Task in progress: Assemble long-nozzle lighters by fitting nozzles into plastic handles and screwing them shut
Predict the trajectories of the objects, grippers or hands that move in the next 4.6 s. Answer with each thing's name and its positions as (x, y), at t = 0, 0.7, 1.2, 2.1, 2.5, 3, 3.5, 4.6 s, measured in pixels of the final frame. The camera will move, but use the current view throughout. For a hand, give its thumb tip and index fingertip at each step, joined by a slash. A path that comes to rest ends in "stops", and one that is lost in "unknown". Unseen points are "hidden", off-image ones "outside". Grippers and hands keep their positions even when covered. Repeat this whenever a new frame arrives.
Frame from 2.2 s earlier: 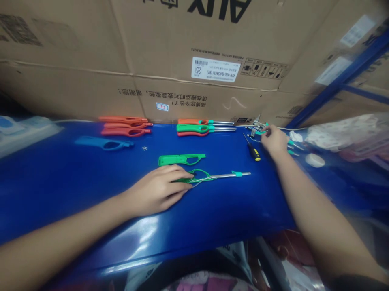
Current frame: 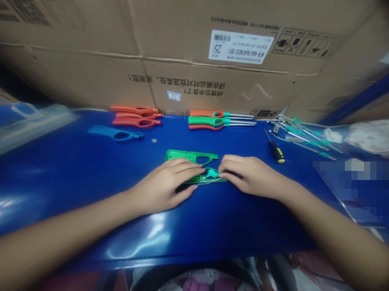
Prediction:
small teal plastic trigger: (212, 173) (211, 173) (208, 175) (205, 180) (205, 180) (205, 180) (207, 181) (209, 183)
green handle cover half: (191, 157) (200, 157) stops
left hand: (196, 186)/(208, 172) (195, 183)/(205, 170) (197, 183)/(203, 176) (198, 186)/(203, 178) (198, 186)/(203, 179) (198, 187)/(203, 178) (197, 186)/(209, 179) (196, 188)/(209, 180)
right hand: (222, 174)/(222, 176) (221, 175)/(221, 177) (218, 178)/(218, 180) (215, 185)/(217, 187) (215, 185)/(216, 187) (216, 187)/(216, 187) (218, 186)/(214, 187) (222, 188)/(220, 188)

